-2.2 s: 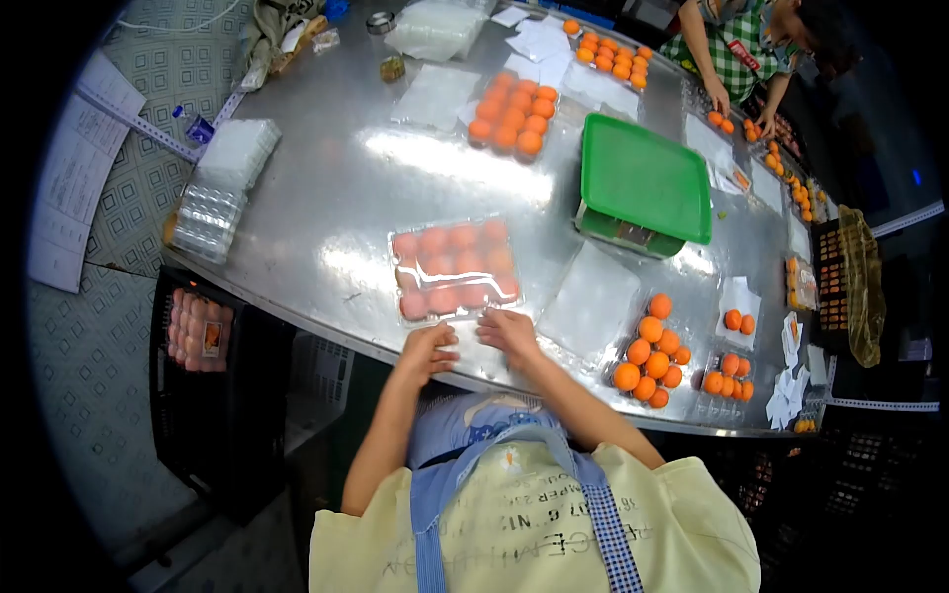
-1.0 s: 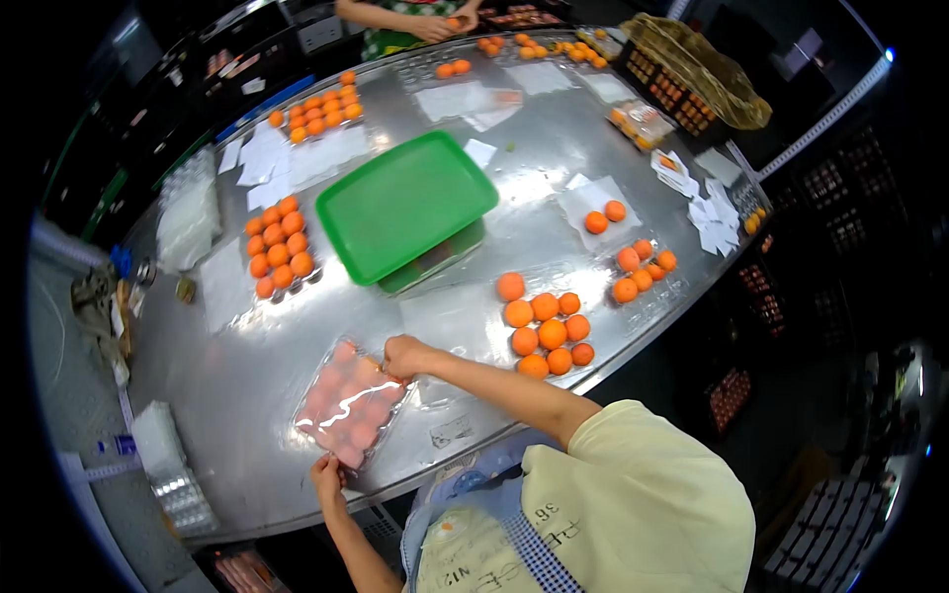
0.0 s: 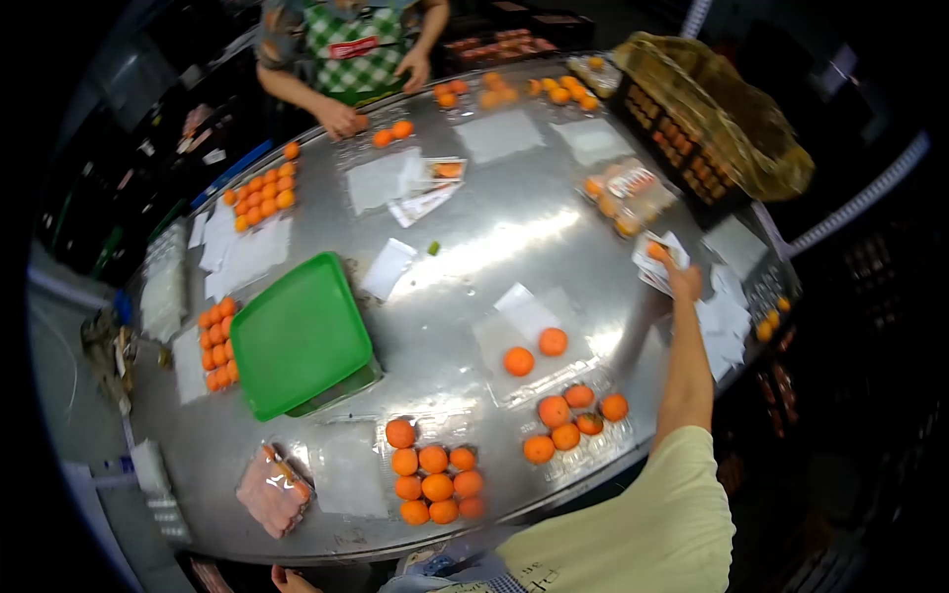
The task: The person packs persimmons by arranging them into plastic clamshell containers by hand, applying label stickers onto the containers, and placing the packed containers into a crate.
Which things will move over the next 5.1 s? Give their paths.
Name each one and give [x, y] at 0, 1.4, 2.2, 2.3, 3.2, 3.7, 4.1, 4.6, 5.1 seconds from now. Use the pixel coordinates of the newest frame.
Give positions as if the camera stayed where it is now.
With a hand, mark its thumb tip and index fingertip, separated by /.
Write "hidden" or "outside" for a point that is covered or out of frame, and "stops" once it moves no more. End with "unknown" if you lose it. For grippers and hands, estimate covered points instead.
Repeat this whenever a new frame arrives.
persimmon label sticker: [660, 255] [335, 573] [232, 591] [221, 590] [209, 577] [213, 550] [208, 538] [209, 519] [212, 512]
white sticker backing paper: hidden hidden hidden hidden [251, 538] [229, 563] [272, 568] [270, 546] [274, 540]
left hand: [283, 566]/[273, 560] [398, 515]/[389, 498] [275, 548]/[288, 549] [264, 551]/[279, 554] [243, 532]/[257, 524] [207, 555]/[206, 552] [258, 534]/[262, 530] [254, 514]/[258, 513] [258, 508]/[262, 511]
right hand: [661, 256]/[689, 270] [385, 500]/[377, 480] [278, 558]/[270, 558] [271, 558]/[263, 557] [257, 549]/[247, 550] [266, 526]/[269, 523] [261, 511]/[266, 509] [260, 485]/[264, 481] [264, 482]/[266, 477]

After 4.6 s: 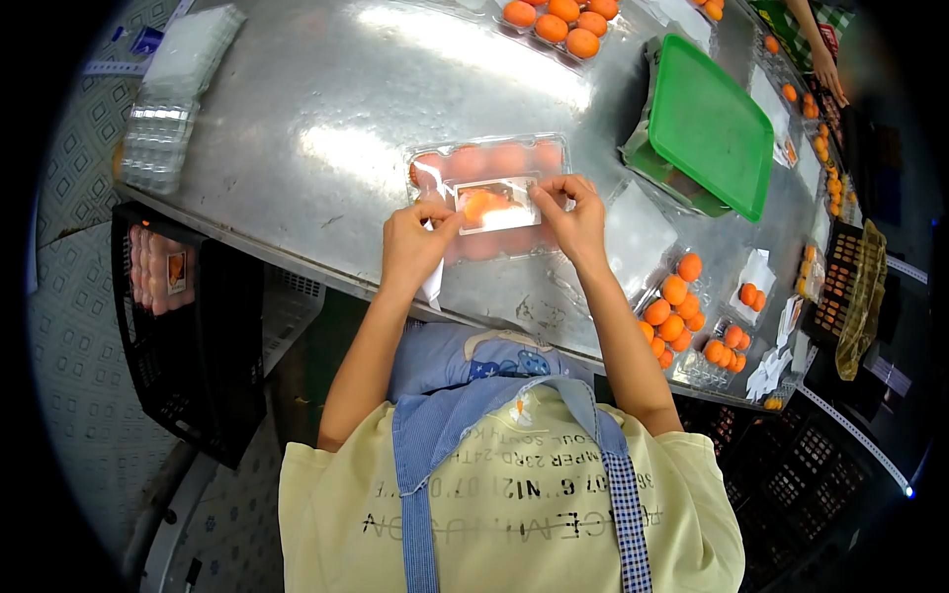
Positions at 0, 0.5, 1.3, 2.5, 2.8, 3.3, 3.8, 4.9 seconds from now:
closed clamshell of persimmons: [488, 196] [488, 196] [489, 200] [473, 186] [450, 198] [113, 361] [150, 269] [167, 260]
persimmon label sticker: [495, 205] [492, 198] [494, 202] [480, 180] [456, 185] [114, 369] hidden hidden
left hand: [457, 217]/[450, 217] [457, 210]/[448, 215] [446, 204]/[430, 212] [473, 207]/[472, 206] [441, 211]/[417, 191] [116, 391]/[104, 380] [174, 288]/[167, 274] [185, 290]/[173, 303]
right hand: [535, 191]/[543, 190] [531, 188]/[538, 184] [526, 188]/[551, 155] [767, 290]/[765, 282] [696, 270]/[694, 260] [431, 279]/[433, 267] [413, 281]/[411, 273] [413, 273]/[411, 270]

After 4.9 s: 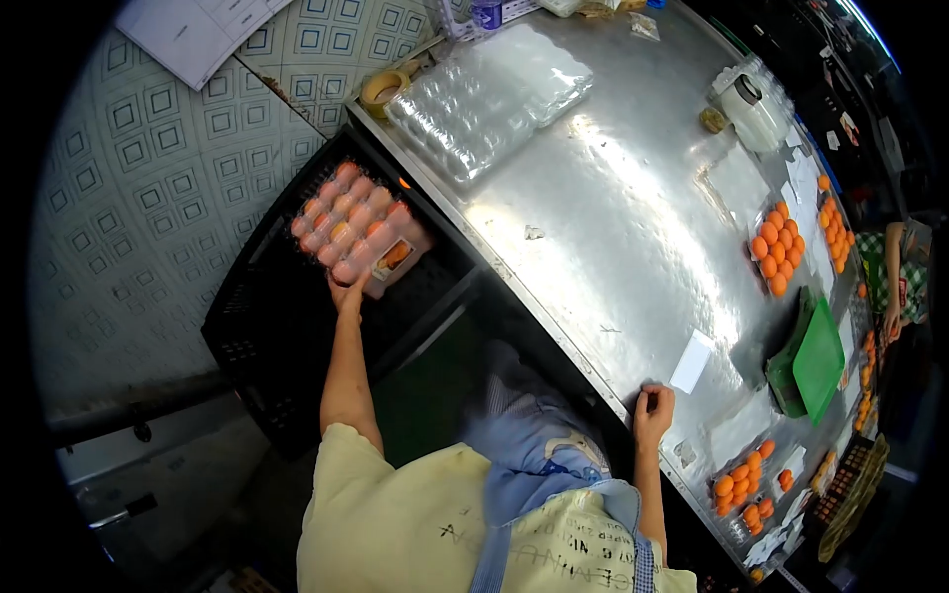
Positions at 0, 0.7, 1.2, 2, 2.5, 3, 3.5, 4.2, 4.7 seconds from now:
closed clamshell of persimmons: [350, 222] [377, 249] stops
open clamshell with ten persimmons: [738, 468] [738, 468] [738, 468] [741, 467] [731, 463] [744, 487] [756, 485] [760, 478] [765, 467]
left hand: [370, 270]/[333, 266] [441, 268]/[419, 252] [702, 433]/[691, 420] [713, 451]/[705, 449] [699, 458]/[696, 455] [715, 489]/[714, 489] [739, 477]/[738, 479] [764, 449]/[763, 452] [796, 468]/[802, 457]
right hand: [647, 394]/[648, 391] [697, 440]/[704, 433] [750, 497]/[751, 494] [763, 492]/[767, 489] [769, 501]/[772, 494] [773, 504]/[775, 499] [774, 504]/[779, 498] [776, 524]/[779, 518] [775, 531]/[776, 527]

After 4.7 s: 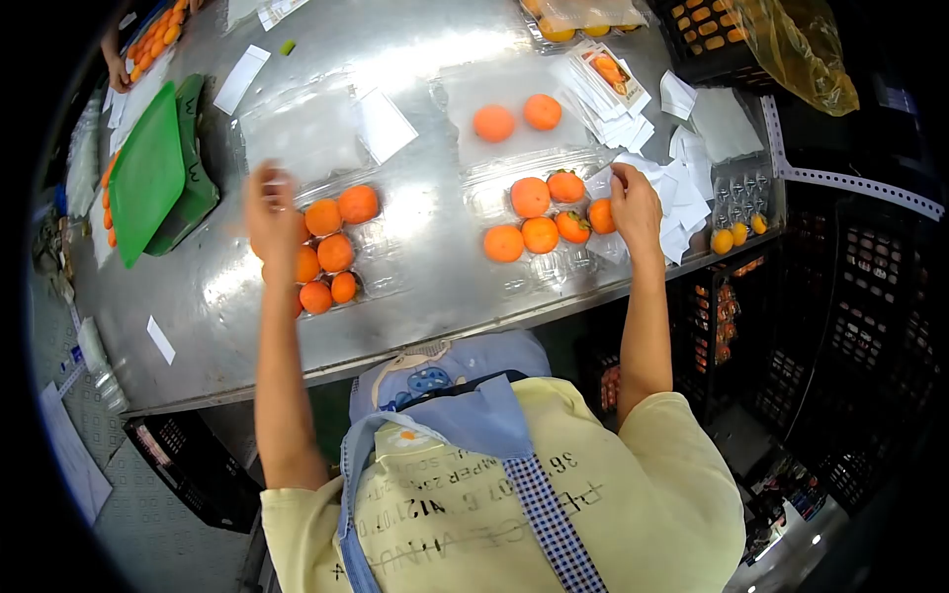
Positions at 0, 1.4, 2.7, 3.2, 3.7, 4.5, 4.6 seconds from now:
partly filled open clamshell: [540, 184] [466, 216] stops
persimmon: [541, 113] [514, 210] [393, 351] [432, 330] [465, 349] [468, 339] [466, 338]
persimmon: [572, 227] [572, 227] [519, 246] [460, 324] [485, 340] [489, 336] [491, 334]
left hand: [290, 178]/[273, 162] [468, 247]/[469, 228] [385, 351]/[404, 340] [445, 386]/[432, 326] [449, 355]/[494, 333] [451, 333]/[496, 320] [458, 332]/[493, 314]
right hand: [617, 179]/[617, 168] [517, 254]/[514, 189] [517, 276]/[520, 256] [459, 360]/[448, 336] [487, 391]/[467, 342] [502, 376]/[484, 327] [503, 369]/[487, 323]

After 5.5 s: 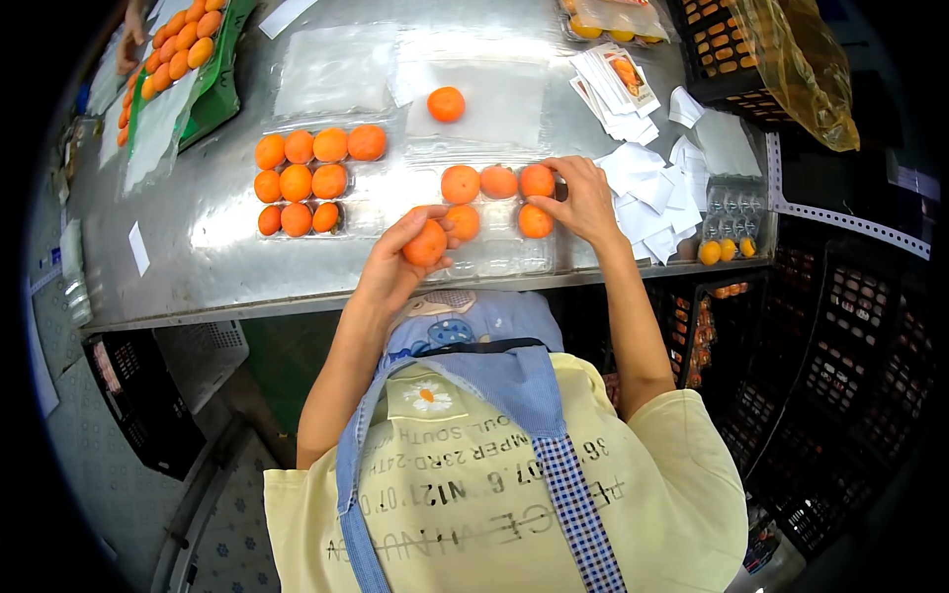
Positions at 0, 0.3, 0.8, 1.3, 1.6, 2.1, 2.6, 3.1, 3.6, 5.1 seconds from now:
persimmon: [424, 243] [422, 246] [414, 247] [421, 269] [424, 280] [421, 279] [381, 246] [366, 231] [367, 227] [389, 237]
persimmon: [498, 182] [498, 182] [501, 179] [458, 222] [465, 243] [477, 240] [510, 177] [496, 183] stops
left hand: [418, 213]/[445, 212] [426, 221]/[448, 212] [447, 238]/[447, 206] [453, 245]/[461, 210] [452, 239]/[474, 240] [446, 231]/[471, 226] [389, 220]/[416, 210] [367, 219]/[384, 200] [367, 215]/[386, 200] [368, 212]/[432, 214]
right hand: [538, 198]/[547, 166] [512, 197]/[520, 162] [500, 189]/[504, 167] [492, 223]/[481, 217] [475, 277]/[459, 215] [486, 277]/[468, 210] [507, 196]/[517, 159] [502, 202]/[499, 167] [498, 198]/[504, 166] [444, 242]/[445, 199]

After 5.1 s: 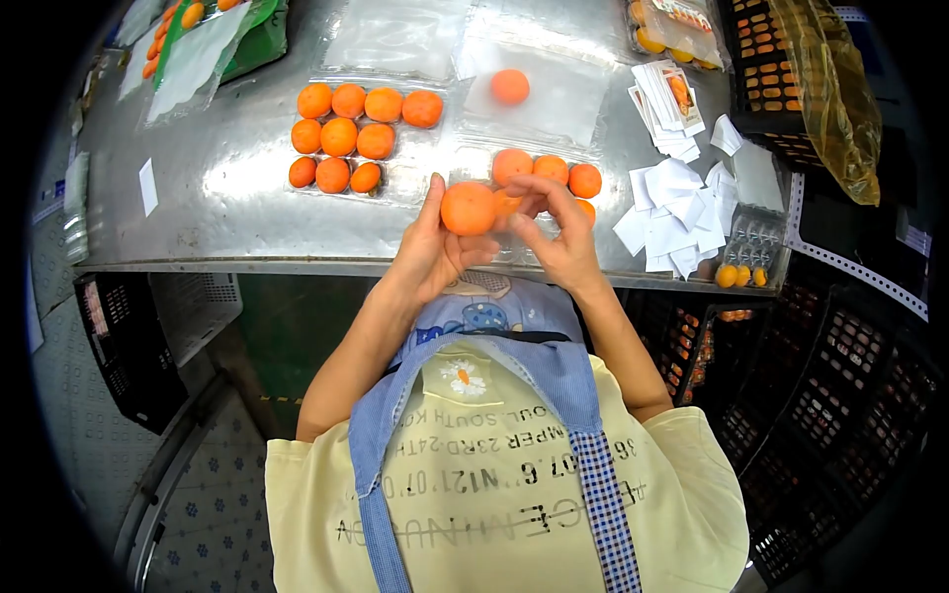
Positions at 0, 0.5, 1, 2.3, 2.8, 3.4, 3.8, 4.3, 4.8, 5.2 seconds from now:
persimmon: [469, 208] [465, 202] [397, 193] [238, 196] [185, 197] stops
persimmon: [509, 86] [509, 86] [509, 86] [509, 86] [509, 86] [512, 86] [534, 89] [496, 163] [497, 195] [556, 236]
left hand: [429, 178]/[493, 193] [425, 174]/[479, 190] [365, 168]/[430, 174] [265, 192]/[223, 185] [199, 189]/[175, 193] [186, 192]/[166, 199] [303, 167]/[285, 149] [488, 169]/[491, 127] [488, 222]/[482, 153] [444, 236]/[434, 220]
right hand: [508, 223]/[515, 180] [503, 215]/[505, 186] [496, 207]/[493, 186] [433, 227]/[426, 216] [445, 225]/[438, 214] [511, 101]/[529, 69] [524, 100]/[536, 75] [496, 195]/[501, 122] [494, 218]/[491, 165] [556, 258]/[571, 216]

